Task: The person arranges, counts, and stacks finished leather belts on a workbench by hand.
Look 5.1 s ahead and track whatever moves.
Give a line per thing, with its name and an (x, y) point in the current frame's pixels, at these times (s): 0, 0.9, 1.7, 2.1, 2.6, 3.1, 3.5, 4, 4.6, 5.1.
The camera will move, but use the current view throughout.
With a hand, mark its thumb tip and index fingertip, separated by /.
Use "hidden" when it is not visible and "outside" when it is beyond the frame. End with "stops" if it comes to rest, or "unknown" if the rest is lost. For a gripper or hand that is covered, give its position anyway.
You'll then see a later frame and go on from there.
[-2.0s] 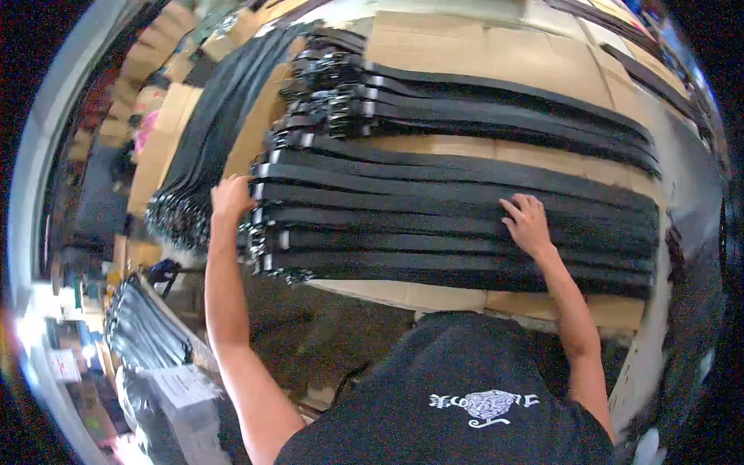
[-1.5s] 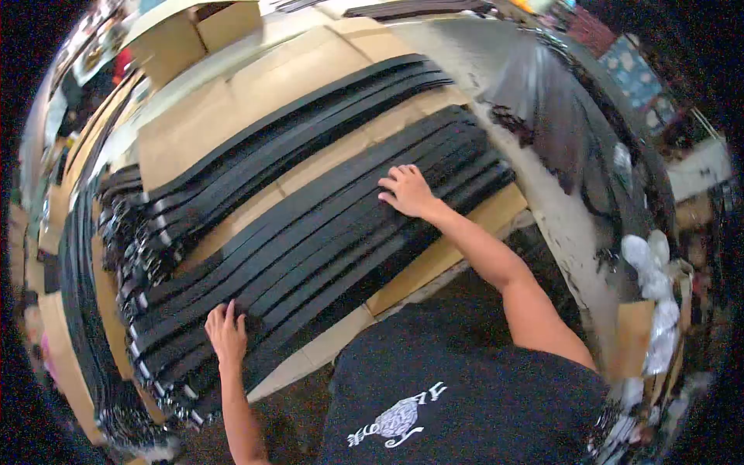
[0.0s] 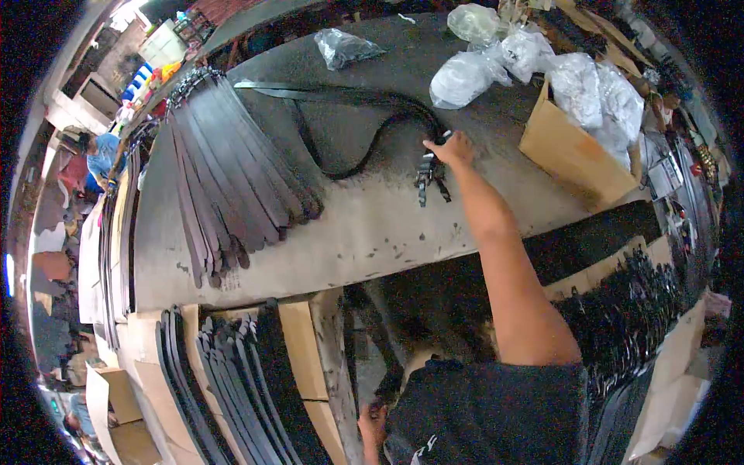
small bunch of black belts: (370, 103) (335, 203) (333, 319) (310, 393) outside outside outside outside outside outside
left hand: (384, 408)/(377, 403) (357, 308)/(366, 300) (373, 366)/(385, 359) (360, 404)/(385, 405) outside/(356, 456) outside outside outside unknown
right hand: (428, 147)/(457, 135) (365, 305)/(376, 291) (385, 374)/(388, 361) (380, 391)/(354, 393) (363, 447)/(353, 446) outside outside outside outside (229, 388)/(213, 391)

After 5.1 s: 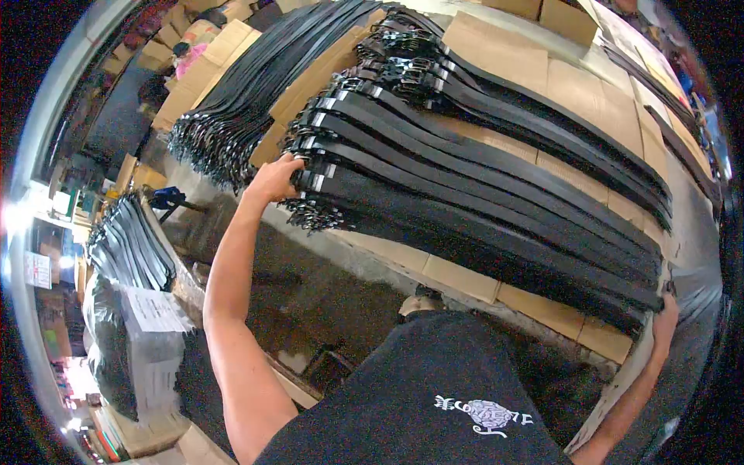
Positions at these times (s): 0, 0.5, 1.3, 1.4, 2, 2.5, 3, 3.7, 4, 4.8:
small bunch of black belts: (482, 238) (507, 239) (502, 235) (499, 234) (472, 226) (463, 219) (473, 225) (464, 247) stops
left hand: (293, 192)/(299, 167) (303, 196)/(304, 172) (306, 192)/(296, 163) (306, 196)/(294, 163) (304, 195)/(311, 172) (301, 175)/(308, 154) (298, 171)/(307, 152) (316, 166)/(321, 148) (352, 185)/(358, 175) (324, 166)/(302, 144)
right hand: (659, 309)/(665, 290) (620, 304)/(632, 288) (619, 307)/(630, 287) (615, 306)/(627, 283) (593, 292)/(599, 273) (600, 276)/(605, 256) (590, 269)/(591, 253) (583, 266)/(584, 252) (573, 262)/(572, 251) (590, 275)/(607, 279)

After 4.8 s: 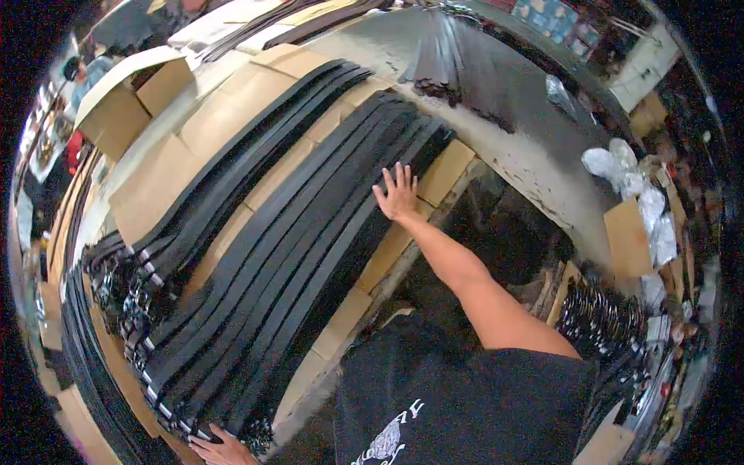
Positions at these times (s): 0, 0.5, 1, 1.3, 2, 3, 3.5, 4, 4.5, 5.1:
thick bundle of black belts: hidden hidden (608, 432) (608, 432) (592, 443) (639, 431) (640, 431) (664, 410) (688, 371) (125, 303)
left hand: (209, 426)/(186, 436) (340, 326)/(325, 309) (476, 319)/(482, 308) (489, 324)/(495, 315) (512, 317)/(518, 308) (650, 392)/(666, 373) (672, 374)/(693, 361) (698, 263)/(717, 237) outside (53, 334)/(32, 294)
right hand: (376, 188)/(387, 168) (421, 262)/(423, 255) (544, 319)/(544, 313) (604, 351)/(605, 353) (628, 366)/(629, 367) (654, 404)/(657, 399) (622, 433)/(635, 429) unknown

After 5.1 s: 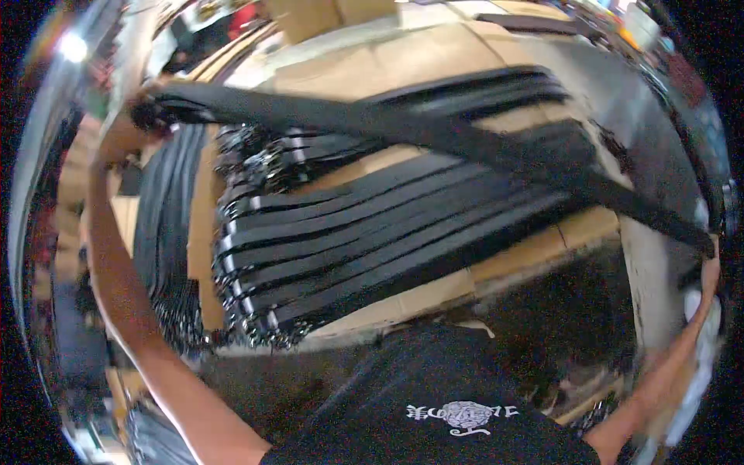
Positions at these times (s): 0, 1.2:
thick bundle of black belts: (430, 131) (386, 154)
left hand: (163, 135)/(161, 91) (227, 220)/(227, 193)
right hand: (710, 249)/(712, 234) (569, 116)/(565, 109)

